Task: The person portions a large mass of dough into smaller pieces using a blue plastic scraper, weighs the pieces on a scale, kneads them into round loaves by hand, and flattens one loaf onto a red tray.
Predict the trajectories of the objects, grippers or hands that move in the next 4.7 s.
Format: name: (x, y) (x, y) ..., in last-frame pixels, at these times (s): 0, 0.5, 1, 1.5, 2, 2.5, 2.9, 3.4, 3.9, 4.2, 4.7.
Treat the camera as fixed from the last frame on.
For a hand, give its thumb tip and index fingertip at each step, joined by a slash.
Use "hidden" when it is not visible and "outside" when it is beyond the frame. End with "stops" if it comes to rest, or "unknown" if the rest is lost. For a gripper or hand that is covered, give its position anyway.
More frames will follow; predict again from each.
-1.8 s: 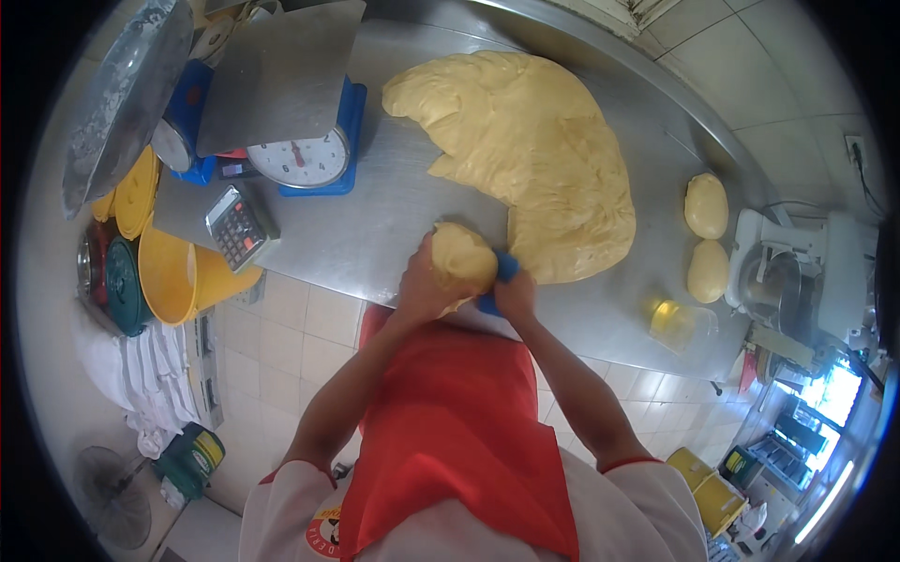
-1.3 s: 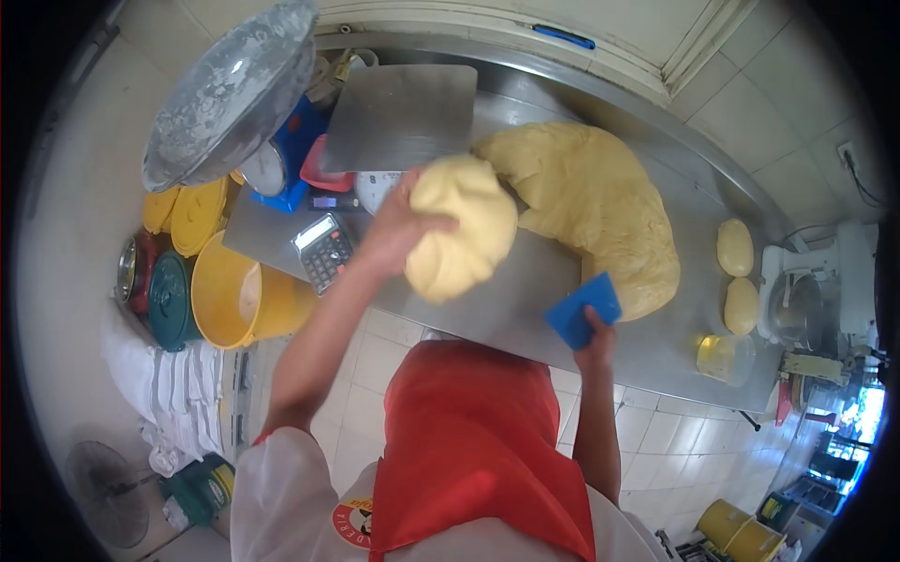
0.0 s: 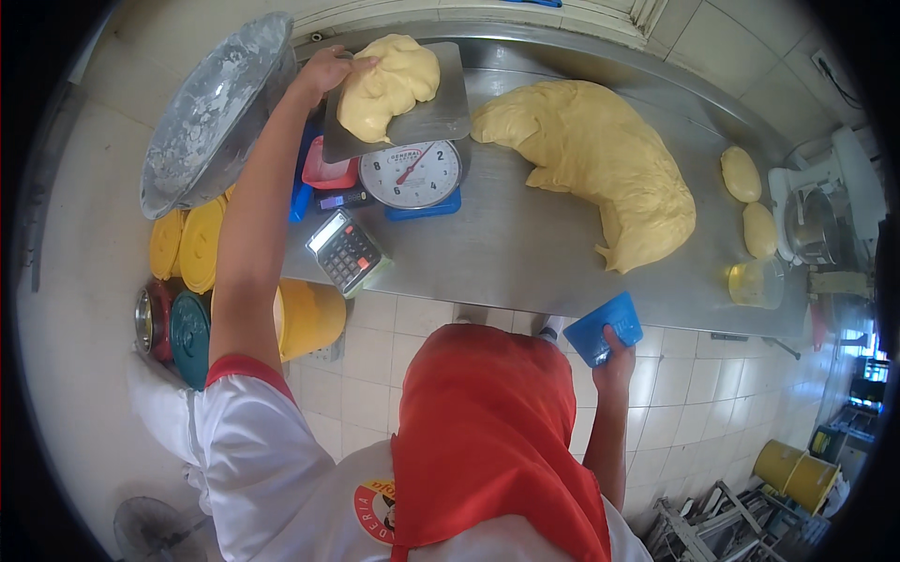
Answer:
blue plastic dough scraper: (603, 329) (652, 235) (589, 215) (568, 269) (631, 251) (610, 302) (608, 306) (625, 296) (573, 248) (552, 246) (601, 258)
small dough piece: hidden (630, 248) (594, 278) (551, 258) (383, 58) (387, 61) (385, 62) (581, 193) (560, 277) (552, 286) (386, 60)
left hand: (379, 66)/(343, 60) (637, 254)/(628, 234) (585, 286)/(576, 272) (551, 255)/(536, 230) (388, 48)/(382, 31) (376, 47)/(360, 27) (369, 49)/(341, 43) (563, 202)/(575, 178) (568, 272)/(564, 248) (558, 276)/(554, 256) (402, 54)/(369, 24)
right hand: (607, 327)/(614, 315) (666, 240)/(664, 233) (601, 220)/(603, 218) (568, 269)/(568, 261) (634, 246)/(633, 238) (614, 298)/(616, 290) (610, 305)/(612, 294) (626, 294)/(629, 287) (579, 258)/(582, 247) (561, 257)/(563, 251) (602, 255)/(606, 243)

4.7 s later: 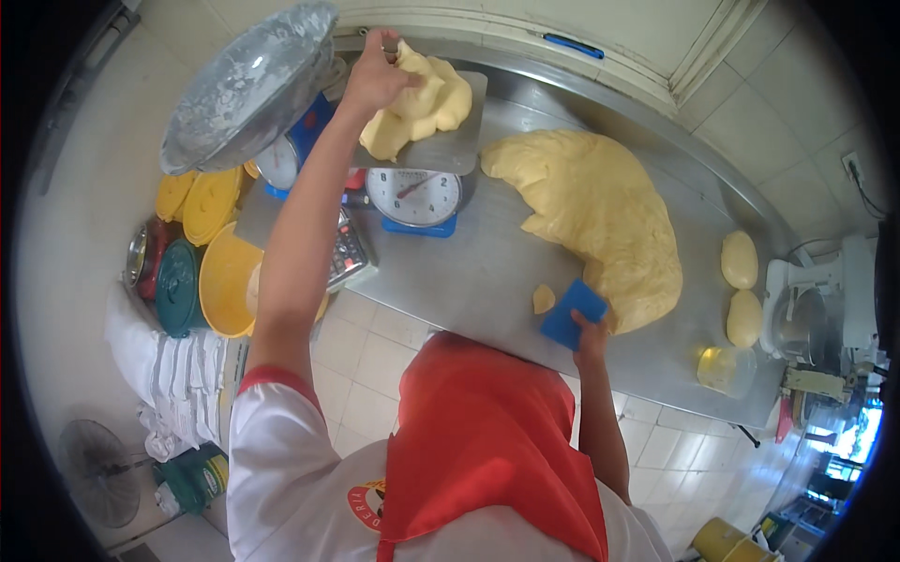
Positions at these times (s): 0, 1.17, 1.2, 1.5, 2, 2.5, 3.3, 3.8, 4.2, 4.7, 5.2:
blue plastic dough scraper: (574, 313) (577, 343) (577, 343) (559, 335) (565, 330) (595, 338) (619, 340) stops
loaf-sized dough portion: (418, 107) (418, 107) (418, 107) (405, 110) (574, 139) (859, 293) (624, 304) (604, 352) (578, 357) stops
left hand: (424, 80)/(402, 41) (414, 60)/(385, 50) (407, 59)/(382, 54) (403, 91)/(391, 91) (521, 107)/(541, 95) (832, 233)/(843, 224) (605, 270)/(602, 256) (630, 319)/(635, 341) (570, 307)/(596, 343) (546, 357)/(597, 332) (563, 296)/(587, 321)
right hand: (575, 311)/(582, 300) (580, 342)/(584, 335) (578, 342)/(583, 335) (555, 335)/(567, 325) (558, 326)/(574, 316) (588, 339)/(600, 336) (627, 300)/(637, 282) (628, 355)/(610, 326) (612, 366)/(592, 335) (630, 355)/(612, 324) (627, 363)/(623, 336)

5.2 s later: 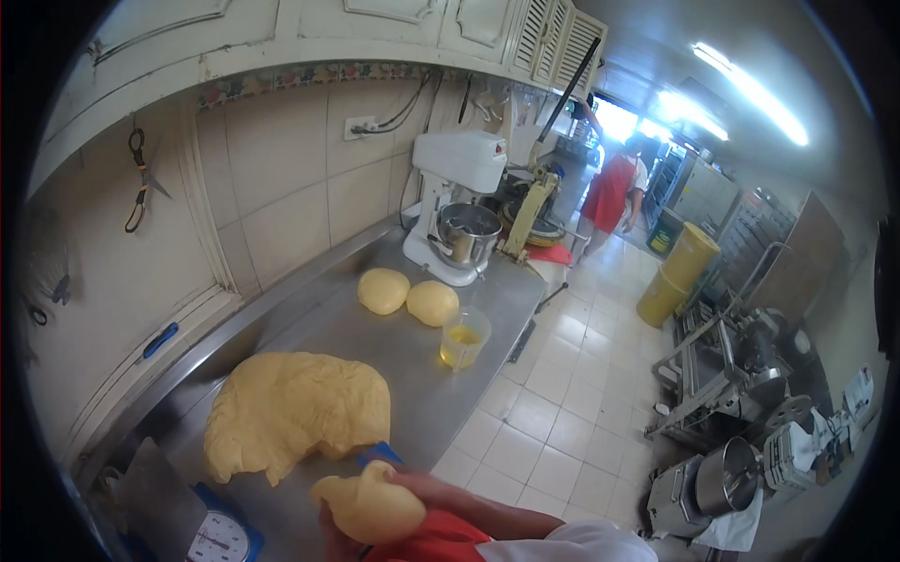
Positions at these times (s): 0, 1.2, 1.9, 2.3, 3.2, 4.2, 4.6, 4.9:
loaf-sized dough portion: (370, 506) (373, 472) (391, 462) (415, 391) (356, 276) (327, 320) stops
left hand: (316, 495)/(348, 481) (341, 470)/(339, 453) (384, 447)/(372, 429) (469, 381)/(414, 301) (390, 278)/(326, 251) (318, 470)/(302, 469) outside outside
right hand: (380, 471)/(368, 458) (393, 446)/(382, 446) (397, 487)/(379, 424) (423, 426)/(402, 369) (377, 257)/(373, 265) (352, 416)/(347, 416) (387, 477)/(382, 452) (391, 462)/(393, 437)

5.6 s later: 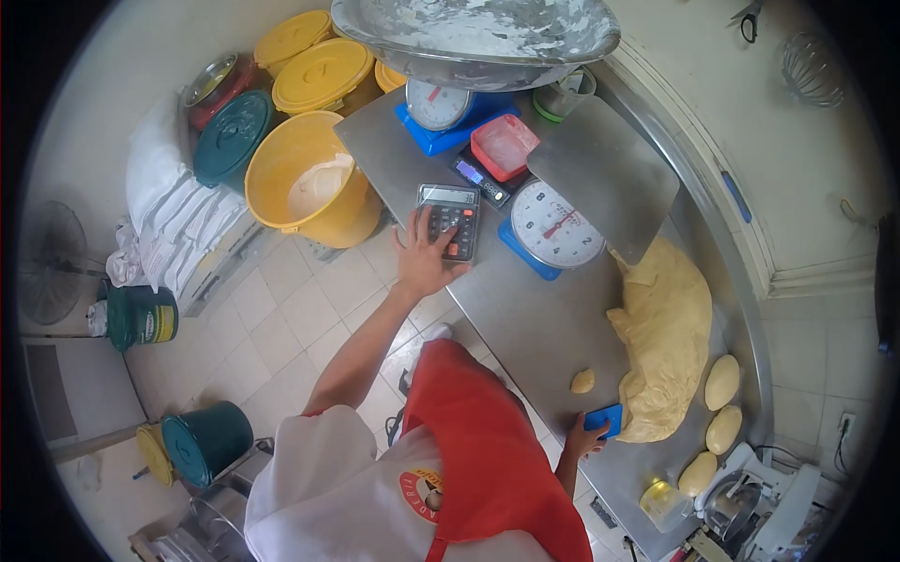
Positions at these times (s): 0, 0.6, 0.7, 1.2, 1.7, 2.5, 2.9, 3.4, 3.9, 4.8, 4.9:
blue plastic dough scraper: (603, 421) (602, 422) (602, 421) (603, 422) (602, 421) (593, 421) (603, 458) (672, 406) (643, 428) (665, 406) (641, 397)
left hand: (465, 271)/(450, 232) (471, 273)/(452, 242) (468, 274)/(450, 249) (450, 270)/(427, 232) (456, 272)/(437, 249) (553, 379)/(569, 349) (594, 397)/(596, 379) (638, 391)/(621, 372) (637, 423)/(620, 407) (629, 416)/(628, 408) (632, 403)/(630, 396)
right hand: (581, 416)/(610, 421) (579, 417)/(610, 421) (580, 416)/(610, 421) (580, 417)/(610, 421) (580, 416)/(609, 421) (581, 424)/(609, 431) (596, 466)/(607, 460) (670, 420)/(671, 405) (653, 433)/(647, 426) (662, 409)/(660, 410) (638, 409)/(638, 400)

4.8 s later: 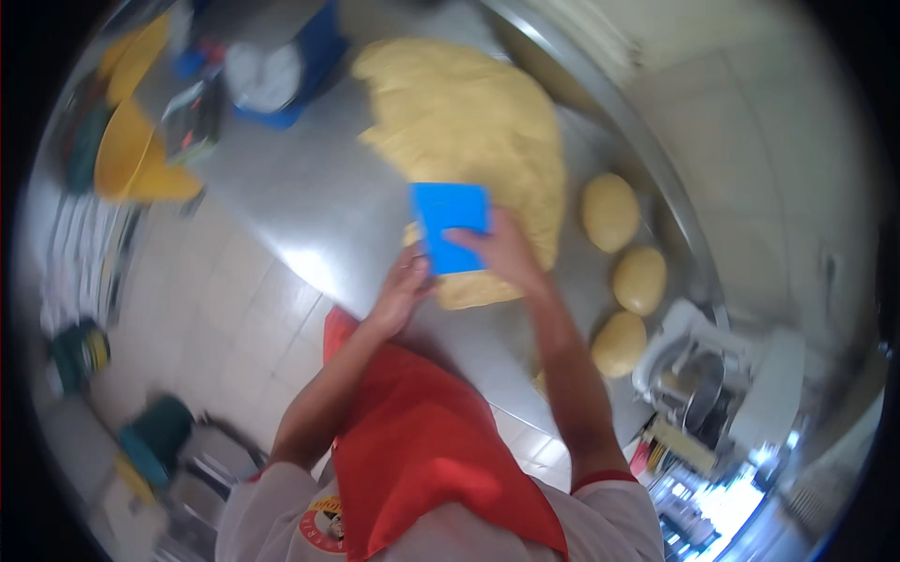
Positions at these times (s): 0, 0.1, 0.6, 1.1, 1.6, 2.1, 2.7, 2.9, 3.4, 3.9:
blue plastic dough scraper: (451, 226) (420, 224) (338, 187) stops
clear measuring cup of oil: (568, 385) (568, 385) (568, 385) (571, 368) (504, 287) (323, 109) (336, 87) stops
left hand: (423, 259)/(432, 252) (409, 236)/(417, 230) (327, 190)/(313, 174) (420, 228)/(411, 202) (345, 248)/(334, 242) (267, 225)/(277, 230) (346, 201)/(343, 182) (439, 244)/(443, 225) (613, 416)/(616, 401) (563, 450)/(565, 443)
right hand: (449, 232)/(456, 237) (418, 241)/(425, 232) (522, 395)/(522, 390) (557, 391)/(554, 381) (513, 321)/(500, 292) (327, 146)/(324, 139) (453, 235)/(498, 218) (523, 251)/(500, 260) (598, 406)/(590, 402) (627, 467)/(624, 466)

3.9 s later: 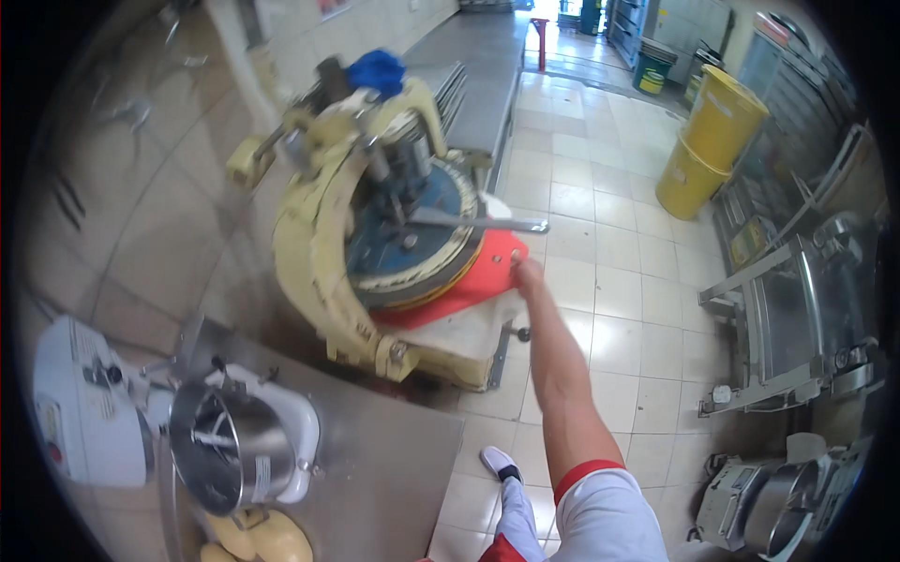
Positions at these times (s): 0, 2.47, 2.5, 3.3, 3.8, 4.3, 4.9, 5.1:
red plastic tray: (457, 281) hidden hidden outside outside outside outside outside
left hand: outside/(426, 560) (765, 521)/(756, 524) (763, 525)/(754, 528) outside outside outside outside outside

